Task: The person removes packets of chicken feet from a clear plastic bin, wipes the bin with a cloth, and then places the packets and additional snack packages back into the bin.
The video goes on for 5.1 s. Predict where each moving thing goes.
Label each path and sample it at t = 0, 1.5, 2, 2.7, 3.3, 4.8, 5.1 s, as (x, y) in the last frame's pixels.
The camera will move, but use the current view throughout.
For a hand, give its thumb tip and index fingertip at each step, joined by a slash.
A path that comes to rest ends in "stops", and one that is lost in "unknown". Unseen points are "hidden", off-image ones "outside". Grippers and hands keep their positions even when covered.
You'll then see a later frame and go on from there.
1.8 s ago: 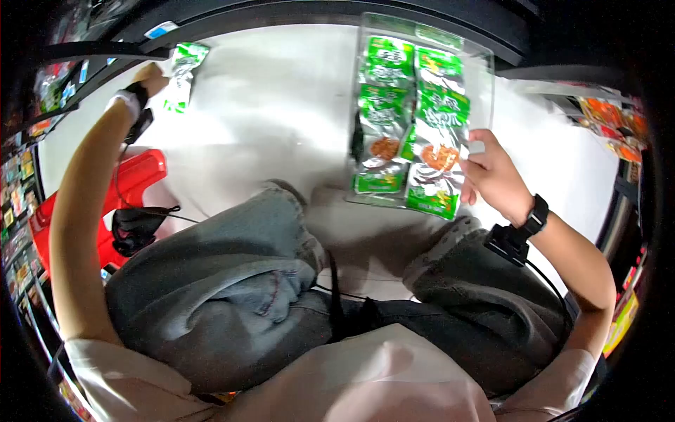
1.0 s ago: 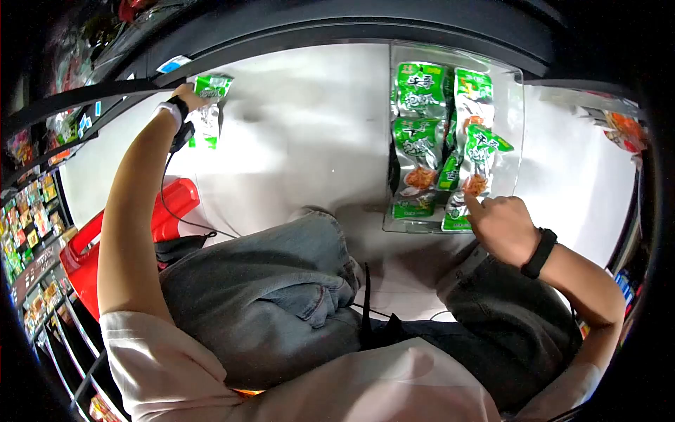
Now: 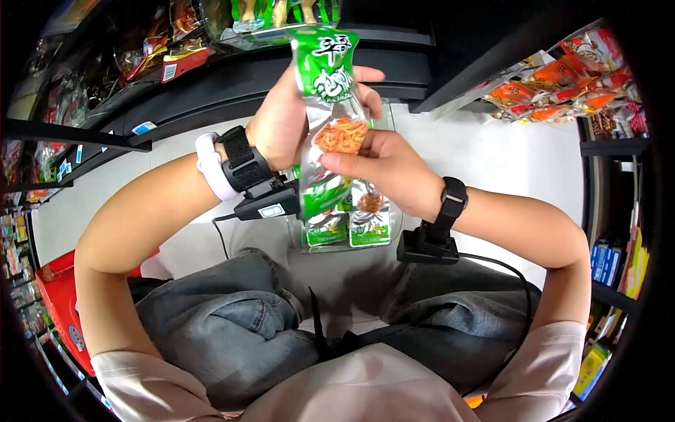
green and silver snack packet: (331, 121) (429, 37) stops
clear plastic bin: (350, 188) (343, 176) (349, 174) (411, 79) (416, 61) (406, 35) (414, 3)
left hand: (315, 49)/(381, 77) (301, 203)/(279, 208) (294, 206)/(284, 206) (338, 86)/(320, 97) (352, 54)/(343, 76) (337, 97)/(331, 98) (322, 94)/(317, 92)
right hand: (328, 157)/(323, 154) (390, 196)/(423, 207) (406, 195)/(413, 205) (476, 118)/(480, 133) (449, 159)/(433, 196) (409, 132)/(410, 116) (414, 62)/(407, 58)

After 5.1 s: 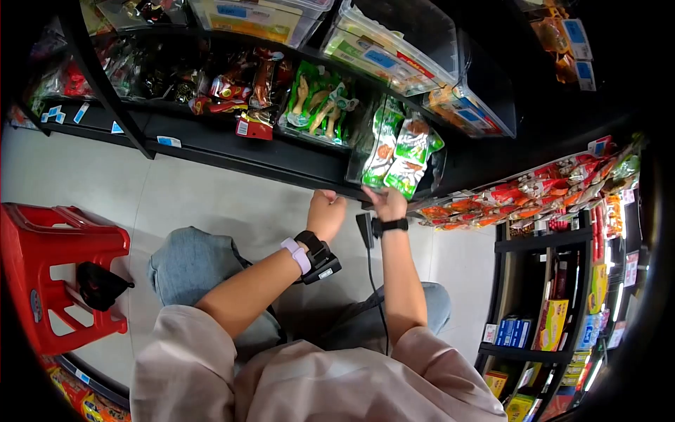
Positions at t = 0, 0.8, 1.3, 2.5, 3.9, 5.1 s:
clear plastic bin: (399, 150) (395, 136) (391, 141) stops
clear plastic bin: (321, 105) (321, 105) (321, 105) (326, 180) (310, 234) (318, 232)
left hand: (341, 196)/(333, 191) (344, 202)/(341, 199) (345, 200)/(346, 196) (295, 150)/(269, 136) (289, 229)/(286, 219) (300, 251)/(305, 245)
right hand: (384, 185)/(380, 181) (380, 156)/(375, 155) (355, 144)/(338, 161) (330, 249)/(331, 244) (306, 287)/(304, 279) (315, 269)/(317, 265)

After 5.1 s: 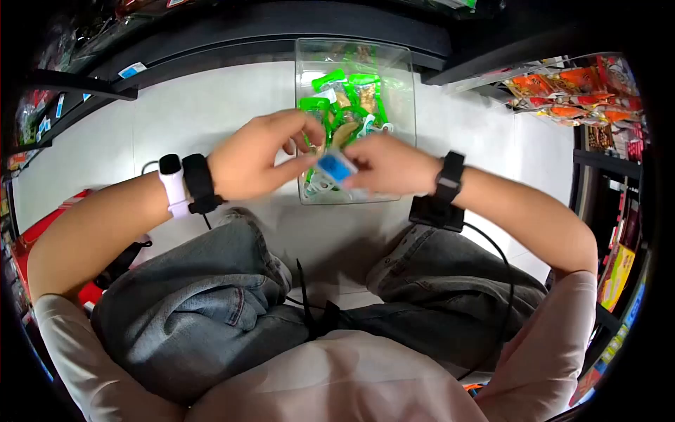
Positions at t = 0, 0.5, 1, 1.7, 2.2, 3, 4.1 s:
clear plastic bin: (355, 118) (355, 118) (355, 118) (355, 118) (355, 119) (355, 118) (336, 117)
blue and white price tag: (335, 168) (345, 130) (261, 23) stops
bunch of green chicken feet packets: (340, 129) (340, 129) (340, 129) (342, 140) (336, 144) (328, 142) (367, 110)
left hand: (309, 153)/(318, 141) (325, 114)/(323, 113) (243, 23)/(241, 22) (279, 75)/(280, 73) (304, 135)/(293, 133) (302, 135)/(290, 137) (485, 413)/(462, 400)
right hand: (351, 181)/(354, 174) (356, 148)/(348, 139) (362, 141)/(359, 146) (337, 166)/(380, 140) (336, 137)/(354, 138) (329, 121)/(321, 133) (380, 130)/(373, 114)

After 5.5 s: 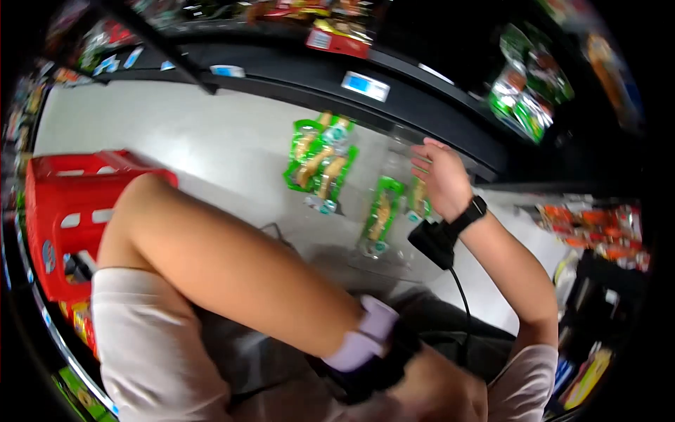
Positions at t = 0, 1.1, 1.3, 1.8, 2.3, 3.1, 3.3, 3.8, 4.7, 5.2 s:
bunch of green chicken feet packets: (390, 211) (375, 220) (371, 219) (370, 223) (375, 228) (373, 228) (372, 237) (372, 228) (383, 221) (398, 186)
left hand: outside (376, 176)/(375, 183) (384, 198)/(381, 202) (383, 198)/(381, 203) (384, 196)/(380, 200) (384, 198)/(381, 201) (405, 226)/(407, 218) (509, 379)/(491, 373) (492, 359)/(485, 350) (421, 215)/(414, 192)
right hand: (421, 144)/(422, 140) (378, 216)/(387, 224) (372, 219)/(380, 217) (368, 221)/(370, 213) (374, 223)/(369, 210) (367, 229)/(365, 209) (366, 227)/(361, 214) (365, 229)/(364, 222) (377, 220)/(377, 210) (432, 157)/(414, 131)

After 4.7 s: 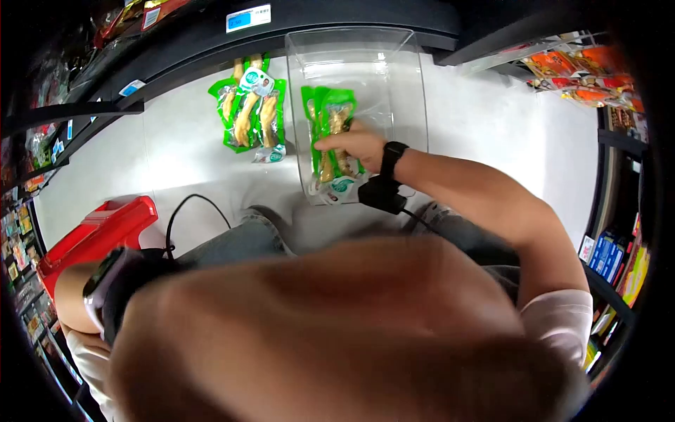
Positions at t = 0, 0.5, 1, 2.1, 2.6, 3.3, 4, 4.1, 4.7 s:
clear plastic bin: (356, 116) (356, 116) (356, 116) (356, 116) (356, 116) (356, 116) (364, 112) (371, 114) (397, 112)
bunch of green chicken feet packets: (332, 142) (269, 95) (229, 102) stops
black and pink cloth: hidden (140, 270) (140, 270) (134, 268) (127, 223) (533, 73) (456, 105) (462, 100) (425, 173)
left hand: (438, 377)/(416, 356) (309, 116)/(300, 93) (223, 130)/(218, 123) (131, 265)/(126, 266) (87, 250)/(89, 229) (428, 109)/(398, 81) (411, 124)/(393, 88) (403, 126)/(377, 88) (362, 144)/(362, 111)
right hand: (318, 144)/(317, 133) (216, 42)/(225, 29) (290, 79)/(285, 85) (255, 98)/(254, 108) (258, 40)/(246, 53) (567, 53)/(550, 56) (493, 87)/(474, 85) (500, 81)/(483, 77) (449, 224)/(421, 209)

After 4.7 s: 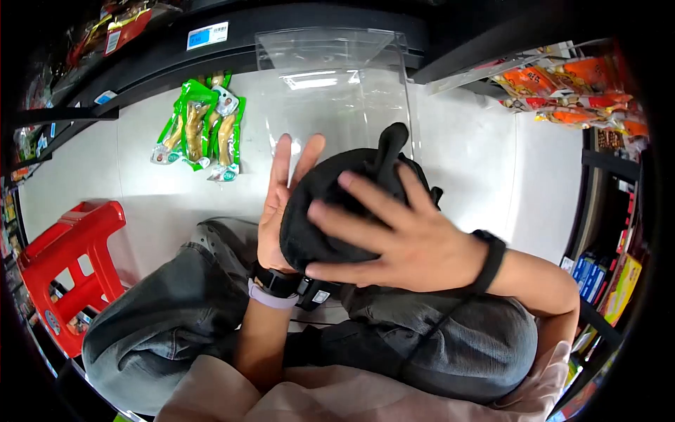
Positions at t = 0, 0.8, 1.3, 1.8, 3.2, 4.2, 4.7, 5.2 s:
clear plastic bin: (337, 137) (339, 141) (273, 112) (344, 115) (306, 165) (261, 144) (221, 246) (225, 161)
black and pink cloth: (353, 206) (351, 229) (306, 264) (502, 162) hidden (585, 370) outside (605, 261)
left hand: (278, 176)/(292, 138) (259, 196)/(278, 136) (62, 169)/(156, 57) (171, 136)/(274, 41) (234, 362)/(273, 174) (120, 407)/(73, 223) unknown
right hand: (370, 264)/(331, 249) (367, 275)/(336, 271) (361, 323)/(280, 297) (414, 234)/(401, 104) (474, 29)/outside (573, 106)/outside (372, 280)/(396, 137) unknown

